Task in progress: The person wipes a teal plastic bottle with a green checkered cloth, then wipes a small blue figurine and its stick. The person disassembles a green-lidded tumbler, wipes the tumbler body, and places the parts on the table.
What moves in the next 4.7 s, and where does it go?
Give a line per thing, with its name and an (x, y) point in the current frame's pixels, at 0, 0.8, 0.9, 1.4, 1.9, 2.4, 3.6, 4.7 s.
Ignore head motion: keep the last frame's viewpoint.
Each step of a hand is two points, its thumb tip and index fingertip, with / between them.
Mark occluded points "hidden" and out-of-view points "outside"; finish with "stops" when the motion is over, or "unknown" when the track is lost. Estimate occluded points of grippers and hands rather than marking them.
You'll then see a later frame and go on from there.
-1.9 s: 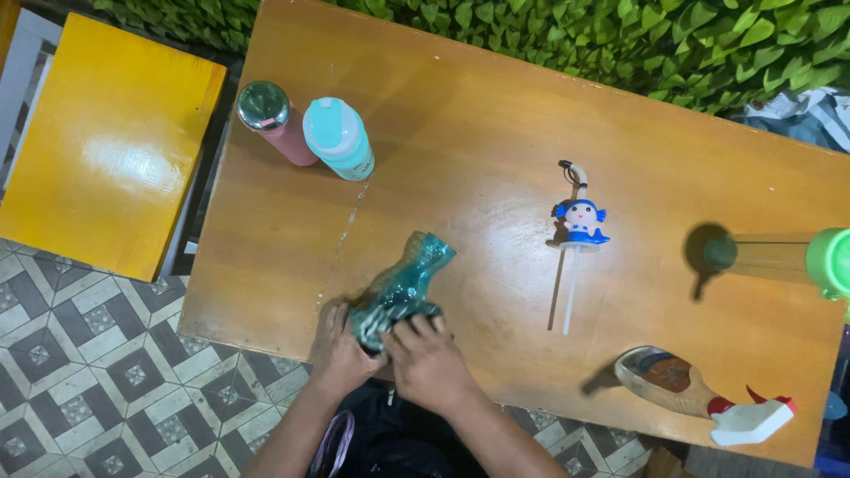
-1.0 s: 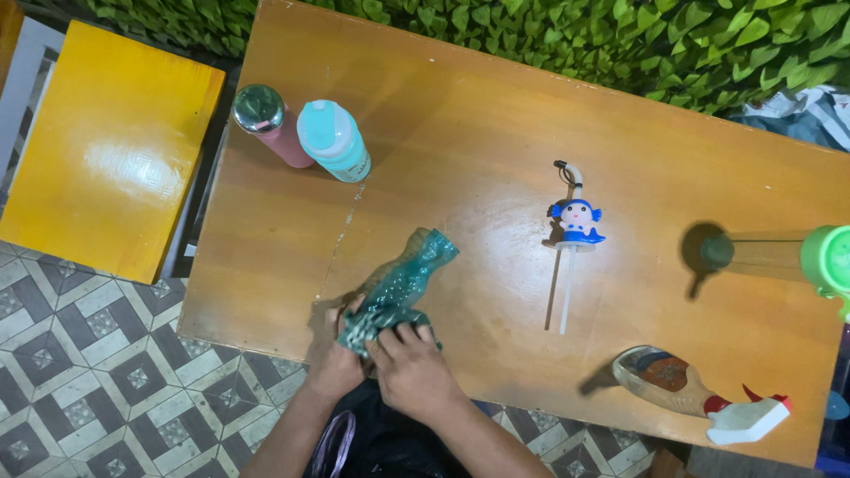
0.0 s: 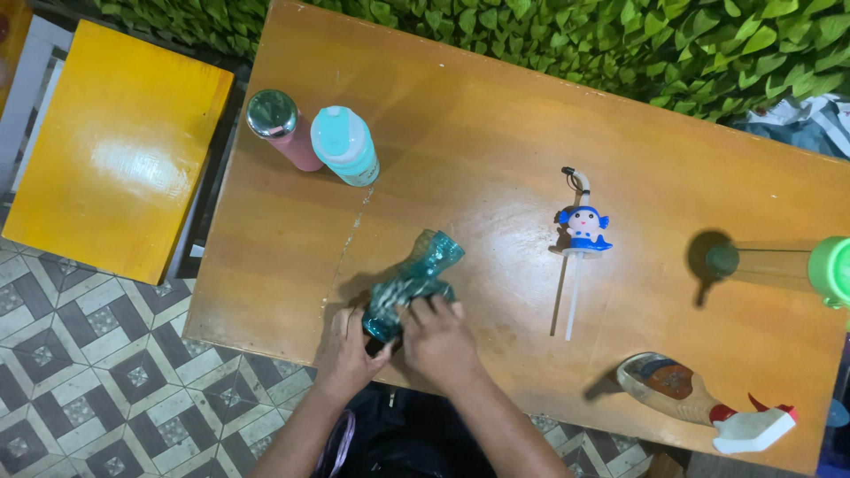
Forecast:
green checkered cloth: (410, 293) (449, 242) (452, 246) (383, 331) (418, 292) (430, 274) (394, 322) (461, 241)
left hand: (390, 344)/(361, 305) (396, 342)/(365, 302) (397, 342)/(364, 300) (389, 344)/(378, 305) (398, 339)/(363, 300) (393, 336)/(366, 299) (390, 345)/(379, 311) (406, 339)/(371, 302)
right hand: (406, 332)/(398, 304) (450, 277)/(446, 249) (446, 285)/(443, 258) (398, 361)/(386, 339) (422, 329)/(415, 304) (426, 314)/(423, 288) (398, 350)/(389, 324) (466, 279)/(460, 254)

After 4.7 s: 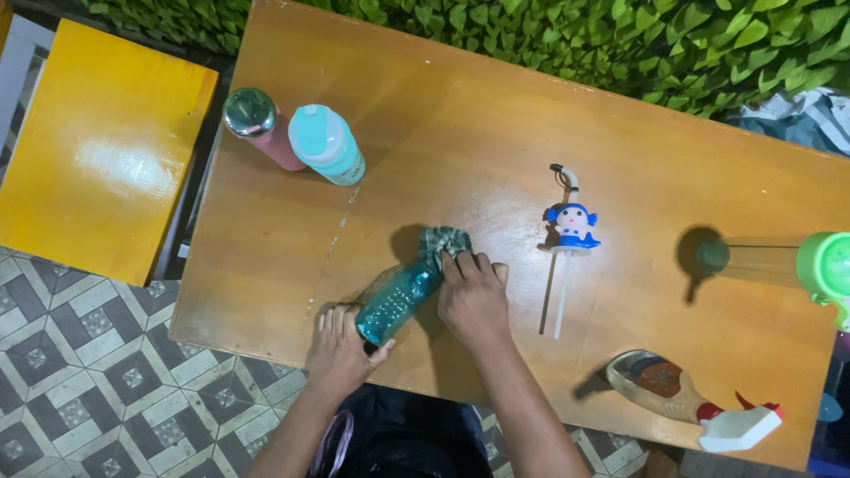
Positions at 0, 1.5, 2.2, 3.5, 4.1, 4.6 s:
teal translucent plastic bottle: (404, 293) (423, 258) (411, 279) stops
green checkered cloth: (445, 246) (415, 278) (436, 263) (418, 273) (438, 250) (434, 260)
right hand: (449, 284)/(444, 258) (420, 321)/(410, 296) (431, 308)/(429, 280) (423, 315)/(417, 287) (434, 293)/(428, 266) (433, 301)/(424, 275)

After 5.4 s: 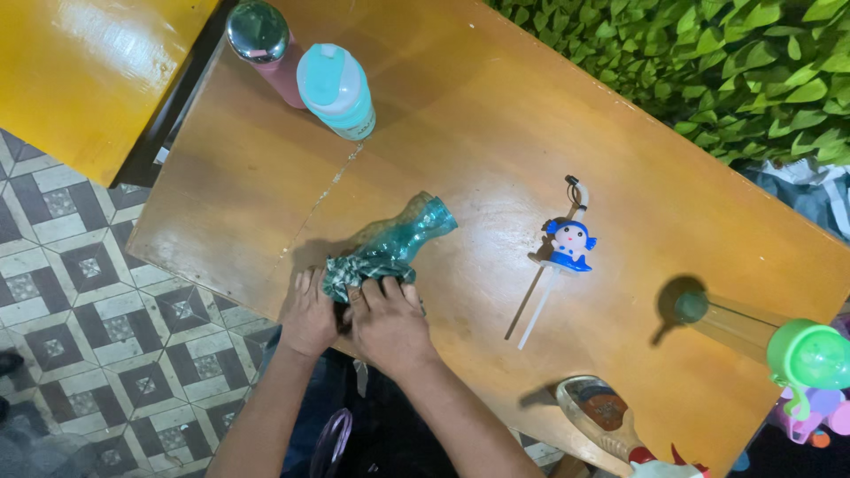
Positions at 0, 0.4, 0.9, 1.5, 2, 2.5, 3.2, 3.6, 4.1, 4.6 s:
teal translucent plastic bottle: (396, 243) (388, 254) (391, 254) (389, 252) (396, 244) (390, 247) (382, 255) (396, 246) (389, 243) (390, 242)
green checkered cloth: (364, 274) (410, 235) (423, 223) (433, 214) (371, 276) (355, 288) (411, 228) (375, 269) (357, 275) (374, 262)
right hand: (355, 312)/(356, 282) (400, 280)/(400, 249) (418, 265)/(415, 238) (430, 256)/(432, 224) (365, 321)/(361, 291) (363, 326)/(354, 302) (406, 272)/(403, 243) (377, 309)/(369, 280) (360, 314)/(355, 286) (377, 299)/(365, 272)

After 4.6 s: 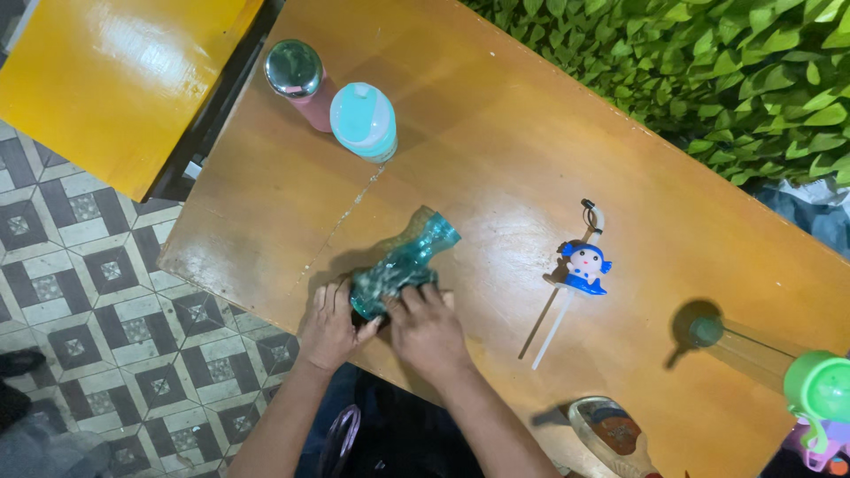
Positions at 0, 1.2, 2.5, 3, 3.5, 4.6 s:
teal translucent plastic bottle: (408, 258) (406, 272) (418, 325) (419, 325) (412, 324) (381, 345)
green checkered cloth: (393, 280) (477, 239) (463, 327) (457, 330) (457, 327) (441, 318)
left hand: (380, 319)/(346, 279) (380, 321)/(348, 283) (391, 348)/(370, 301) (393, 356)/(384, 311) (383, 361)/(373, 305) (400, 369)/(375, 313)
right hand: (395, 318)/(384, 291) (477, 262)/(493, 234) (489, 279)/(479, 318) (480, 280)/(472, 319) (477, 275)/(473, 316) (417, 375)/(424, 352)

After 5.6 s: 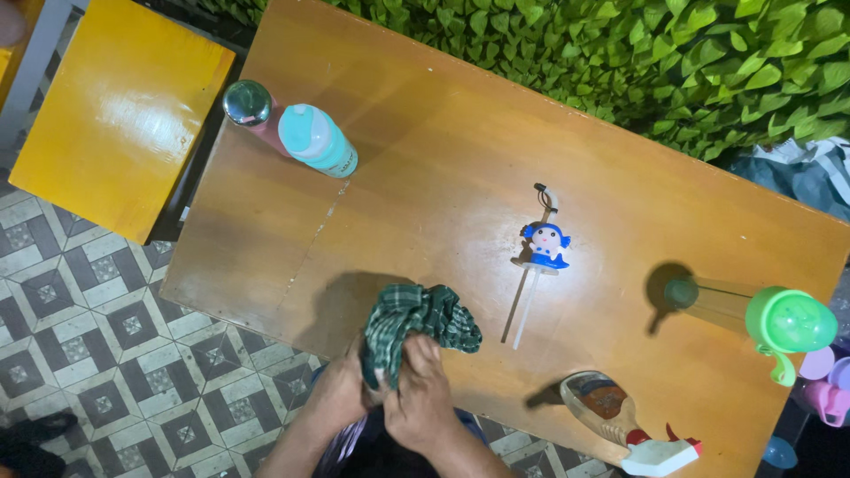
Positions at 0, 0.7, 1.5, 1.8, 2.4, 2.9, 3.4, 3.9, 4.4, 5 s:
teal translucent plastic bottle: hidden (358, 361) (341, 323) (335, 296) (362, 285) (385, 190) (371, 174) stops
green checkered cloth: (417, 323) (410, 323) (430, 327) (445, 322) (442, 336) stops
blue figurine on a straw stick: (546, 246) (546, 246) (546, 246) (546, 246) (546, 246) (546, 246) (546, 246) (546, 246) (546, 246) (474, 247)
left hand: (390, 378)/(370, 335) (384, 378)/(358, 331) (366, 343)/(338, 306) (361, 321)/(326, 277) (390, 321)/(352, 267) (344, 310)/(319, 273) stops
right hand: (387, 376)/(390, 355) (387, 372)/(388, 358) (425, 359)/(417, 346) (458, 351)/(474, 325) (376, 305)/(383, 252) (373, 208)/(402, 182) (364, 190)/(388, 169) (387, 254)/(405, 225) (446, 356)/(462, 323) (493, 307)/(494, 296)

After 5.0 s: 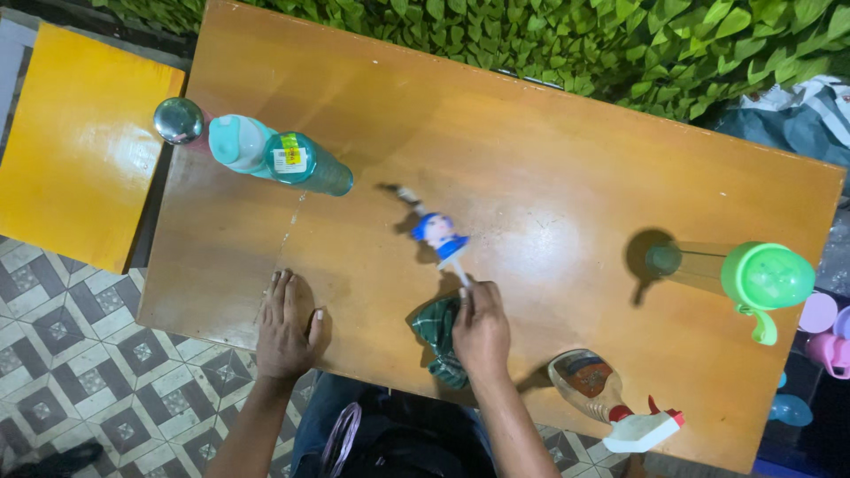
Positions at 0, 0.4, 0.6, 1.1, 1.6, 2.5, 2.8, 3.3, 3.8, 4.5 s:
green checkered cloth: (437, 339) (437, 339) (449, 327) (383, 292) (485, 292) (483, 305) (483, 305) (483, 305) (480, 287) (422, 267)
blue figurine on a straw stick: (441, 235) (344, 303) (349, 293) (344, 301) (344, 301) (348, 309) (348, 308) (351, 305) (346, 304) (356, 301)
left hand: (318, 315)/(290, 277) (317, 322)/(272, 288) (325, 329)/(299, 287) (339, 321)/(337, 289) (339, 323)/(328, 291) (337, 328)/(331, 297) (335, 328)/(331, 296) (332, 329)/(333, 294) (336, 325)/(328, 292) (345, 328)/(335, 294)
right hand: (465, 294)/(465, 283) (403, 316)/(414, 277) (434, 359)/(457, 327) (382, 324)/(389, 293) (464, 318)/(494, 300) (362, 317)/(376, 288) (364, 315)/(374, 288) (366, 316)/(374, 290) (453, 312)/(482, 293) (421, 294)/(427, 265)

